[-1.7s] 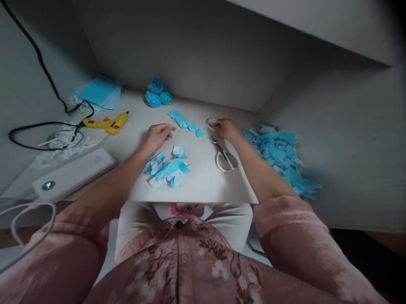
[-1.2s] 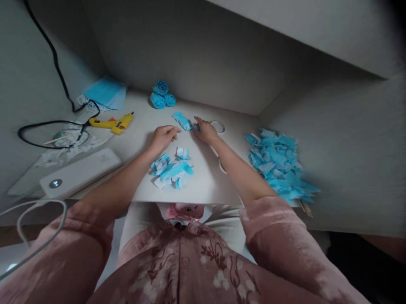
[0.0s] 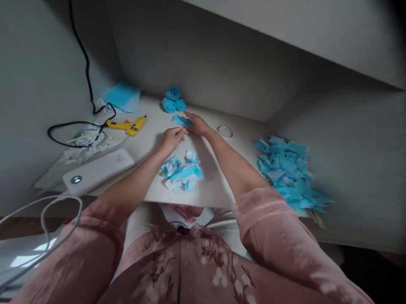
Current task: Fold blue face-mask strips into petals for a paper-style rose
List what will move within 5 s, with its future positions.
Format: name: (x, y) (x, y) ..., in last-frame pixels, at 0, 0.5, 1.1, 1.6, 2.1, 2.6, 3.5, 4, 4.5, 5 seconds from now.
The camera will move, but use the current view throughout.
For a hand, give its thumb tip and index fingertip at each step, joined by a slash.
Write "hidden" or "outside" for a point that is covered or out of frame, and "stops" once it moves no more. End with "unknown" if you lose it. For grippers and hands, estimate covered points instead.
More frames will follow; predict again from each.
blue and white mask square: (192, 157) (192, 157) (192, 157) (192, 157) (192, 157) (192, 157) (192, 157) (193, 156) (196, 152) (203, 143)
left hand: (182, 132)/(187, 134) (183, 133)/(187, 135) (181, 132)/(185, 134) (181, 132)/(186, 135) (185, 124)/(186, 135) (184, 127)/(187, 135) (186, 134)/(188, 134) (187, 134)/(192, 138) (200, 140)/(202, 132) (203, 151)/(203, 143)
right hand: (188, 128)/(183, 111) (220, 121)/(219, 109) (222, 134)/(219, 121) (228, 133)/(226, 120) (246, 133)/(245, 122) (224, 132)/(221, 126) (208, 143)/(207, 147) (193, 153)/(194, 152) (198, 145)/(201, 146) (205, 139)/(204, 133)

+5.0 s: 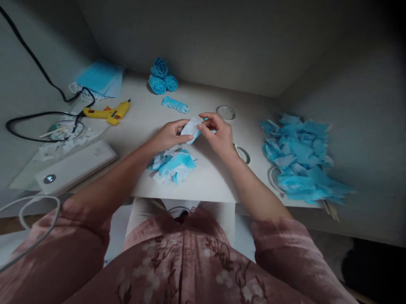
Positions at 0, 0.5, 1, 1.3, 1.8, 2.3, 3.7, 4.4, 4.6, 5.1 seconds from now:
blue and white mask square: (192, 129) (190, 126) (192, 122) (189, 125) (197, 122) (192, 128) (191, 132) stops
left hand: (194, 138)/(196, 128) (192, 133)/(193, 125) (190, 128)/(182, 135) (188, 127)/(181, 133) (185, 110)/(184, 119) (188, 123)/(184, 126) (187, 110)/(183, 124) (191, 123)/(185, 132) (192, 124)/(185, 131) (192, 127)/(183, 132)
right hand: (196, 123)/(197, 117) (195, 124)/(194, 110) (201, 122)/(200, 106) (192, 138)/(186, 118) (199, 122)/(201, 124) (199, 122)/(200, 128) (196, 124)/(199, 129) (199, 121)/(200, 129) (198, 122)/(199, 129) (195, 125)/(200, 133)

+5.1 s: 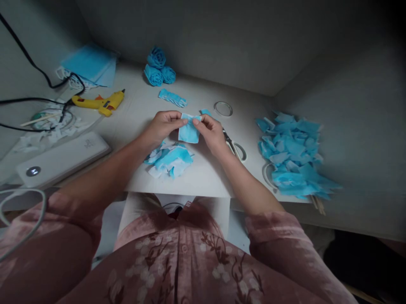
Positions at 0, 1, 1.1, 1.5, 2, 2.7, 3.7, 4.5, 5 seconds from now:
blue and white mask square: (189, 128) (193, 128) (194, 128) (192, 124) (191, 120) (193, 117) (190, 111) (195, 115) (198, 112)
left hand: (191, 121)/(181, 126) (190, 122)/(183, 129) (190, 121)/(182, 129) (188, 108)/(184, 122) (191, 119)/(180, 127) (190, 119)/(185, 123) (186, 118)/(184, 110) (188, 120)/(186, 109) (187, 124)/(187, 125)
right hand: (194, 118)/(198, 128) (197, 110)/(202, 126) (200, 109)/(203, 126) (204, 109)/(202, 125) (200, 108)/(194, 120) (198, 113)/(200, 119) (199, 115)/(199, 120) (190, 123)/(196, 129) (192, 119)/(197, 128)

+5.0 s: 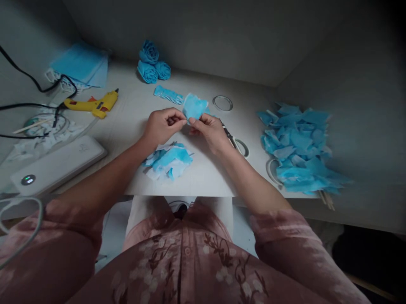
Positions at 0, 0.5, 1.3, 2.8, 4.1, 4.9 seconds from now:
blue and white mask square: (195, 108) (195, 109) (195, 111) (192, 112) (189, 122) (188, 122)
right hand: (188, 116)/(195, 126) (184, 118)/(200, 129) (189, 117)/(200, 123) (189, 119)/(198, 126) (200, 106)/(200, 119) (193, 111)/(196, 121)

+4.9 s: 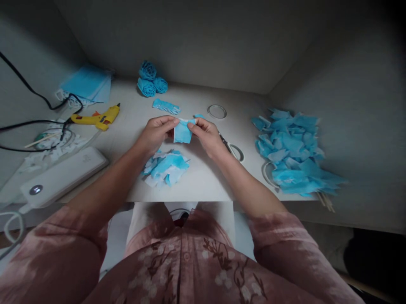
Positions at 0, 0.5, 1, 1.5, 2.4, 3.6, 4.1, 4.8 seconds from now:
left hand: (181, 117)/(177, 125) (179, 124)/(180, 127) (180, 125)/(179, 126) (179, 124)/(180, 124) (172, 124)/(174, 125) (180, 128)/(180, 124) stops
right hand: (187, 121)/(191, 129) (186, 121)/(192, 131) (185, 122)/(190, 130) (186, 122)/(185, 127) (186, 122)/(186, 127) (187, 122)/(190, 131) (192, 119)/(193, 127) (180, 131)/(182, 111)

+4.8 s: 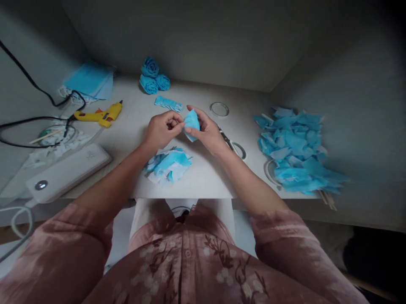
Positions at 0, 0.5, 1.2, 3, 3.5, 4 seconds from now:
left hand: (181, 125)/(181, 125) (180, 127)/(180, 127) (170, 109)/(171, 112) unknown
right hand: (183, 128)/(185, 108) (188, 129)/(186, 112) (189, 131)/(186, 112) (189, 127)/(187, 121) (189, 126)/(188, 121) (188, 126)/(185, 117)

